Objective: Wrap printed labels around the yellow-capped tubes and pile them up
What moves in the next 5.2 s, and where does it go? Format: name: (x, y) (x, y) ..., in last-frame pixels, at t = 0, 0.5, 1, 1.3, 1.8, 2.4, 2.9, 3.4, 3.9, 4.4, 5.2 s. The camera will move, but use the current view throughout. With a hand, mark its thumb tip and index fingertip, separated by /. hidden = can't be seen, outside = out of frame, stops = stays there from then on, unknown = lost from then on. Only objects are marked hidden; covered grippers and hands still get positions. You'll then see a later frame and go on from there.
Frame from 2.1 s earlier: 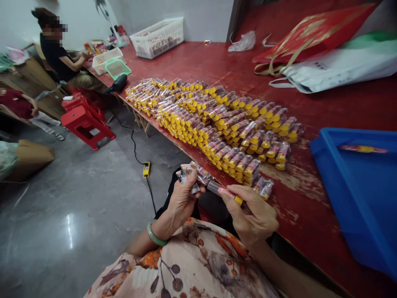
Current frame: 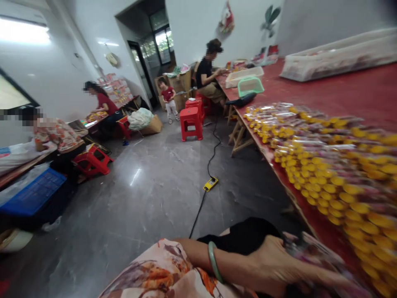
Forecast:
bunch of printed labels: (325, 258) (324, 252) (315, 249) (320, 251) (347, 271) (366, 296) outside outside outside outside outside

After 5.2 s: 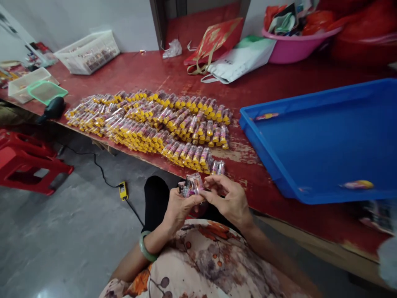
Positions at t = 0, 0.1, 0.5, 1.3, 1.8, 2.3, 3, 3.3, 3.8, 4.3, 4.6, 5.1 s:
bunch of printed labels: (187, 188) (193, 183) (195, 173) (189, 179) (203, 184) (208, 173) (185, 177) (183, 176) (186, 177) (185, 180) (181, 178) (186, 181)
yellow-capped tube: (198, 185) (204, 179) (209, 171) (215, 161) (214, 166) stops
yellow-capped tube: (358, 185) (358, 185) (358, 185) (358, 185) hidden hidden (211, 201) (230, 249) (227, 195) (217, 191) (207, 189) (200, 181)
left hand: (203, 194)/(197, 200) (208, 189)/(200, 199) (209, 173)/(205, 186) (198, 179)/(198, 179) (212, 184)/(212, 182) (220, 174)/(215, 176) (192, 174)/(190, 177) (191, 174)/(189, 178) (191, 172)/(189, 176) (194, 173)/(193, 176) (192, 175)/(190, 174) (200, 182)/(199, 183)
right hand: (204, 191)/(207, 183) (206, 186)/(210, 178) (212, 178)/(215, 167) (217, 163)/(222, 159) (326, 163)/(338, 163) unknown

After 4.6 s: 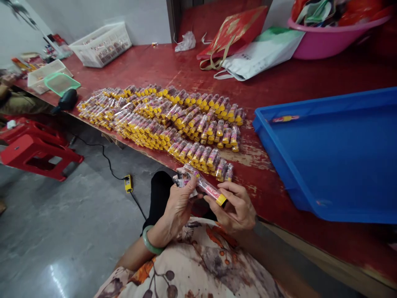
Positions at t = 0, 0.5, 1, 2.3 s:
bunch of printed labels: (185, 179) (191, 182) (194, 188) (201, 188)
yellow-capped tube: (212, 192) (207, 183) (214, 192) (215, 184)
left hand: (197, 177)/(195, 175) (206, 185)/(204, 185) (213, 199)/(211, 199) (220, 197)/(214, 201)
right hand: (208, 197)/(218, 191) (218, 199)/(216, 190) (222, 204)/(217, 201) (217, 189)/(218, 177)

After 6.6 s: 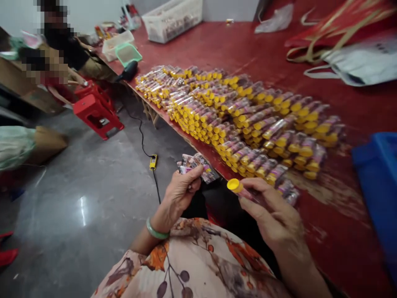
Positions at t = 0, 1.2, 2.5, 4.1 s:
bunch of printed labels: (197, 167) (211, 171) (201, 173) hidden
yellow-capped tube: (245, 193) (252, 181) (244, 197) (229, 202)
left hand: (204, 166)/(195, 172) (219, 171)/(211, 175) (216, 175)/(210, 181) unknown
right hand: (243, 197)/(241, 186) (253, 186)/(266, 170) (241, 197)/(254, 194) (225, 189)/(223, 192)

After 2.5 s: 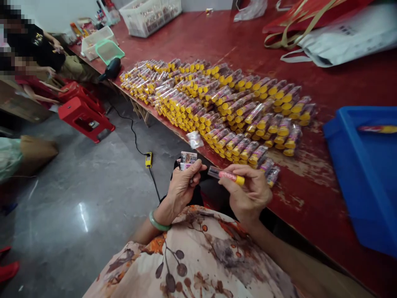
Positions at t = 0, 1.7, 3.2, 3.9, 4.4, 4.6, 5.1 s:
bunch of printed labels: (189, 161) hidden (180, 162) (184, 168) (184, 164) (187, 164) (194, 169)
yellow-capped tube: (226, 176) (216, 184) (212, 177) (208, 167) (202, 167) (205, 170) (210, 171)
right hand: (224, 176)/(234, 172) (212, 173)/(211, 176) (208, 181)/(214, 172) (213, 178)/(219, 172) (210, 182)/(211, 170) (211, 181)/(212, 175) (216, 182)/(214, 185)

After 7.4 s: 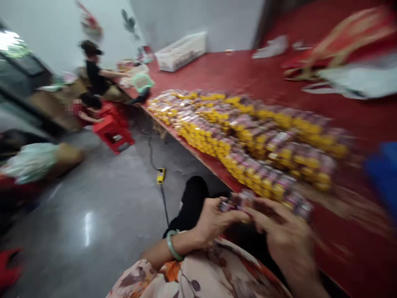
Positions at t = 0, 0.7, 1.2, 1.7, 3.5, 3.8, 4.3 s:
bunch of printed labels: (227, 204) (226, 192) (224, 189) (228, 190) (208, 195) (204, 189) (203, 187)
yellow-capped tube: (246, 203) (355, 154) (339, 137) (341, 136) hidden hidden hidden
yellow-capped tube: outside outside outside outside hidden (235, 197) (245, 203)
left hand: (251, 216)/(244, 215) (234, 189)/(239, 193) (233, 190)/(235, 188) (242, 192)/(240, 190) (218, 200)/(220, 193) (216, 193)/(213, 189) (212, 185)/(208, 185)
right hand: (246, 208)/(248, 200) (359, 151)/(364, 152) (349, 123)/(359, 129) outside unknown

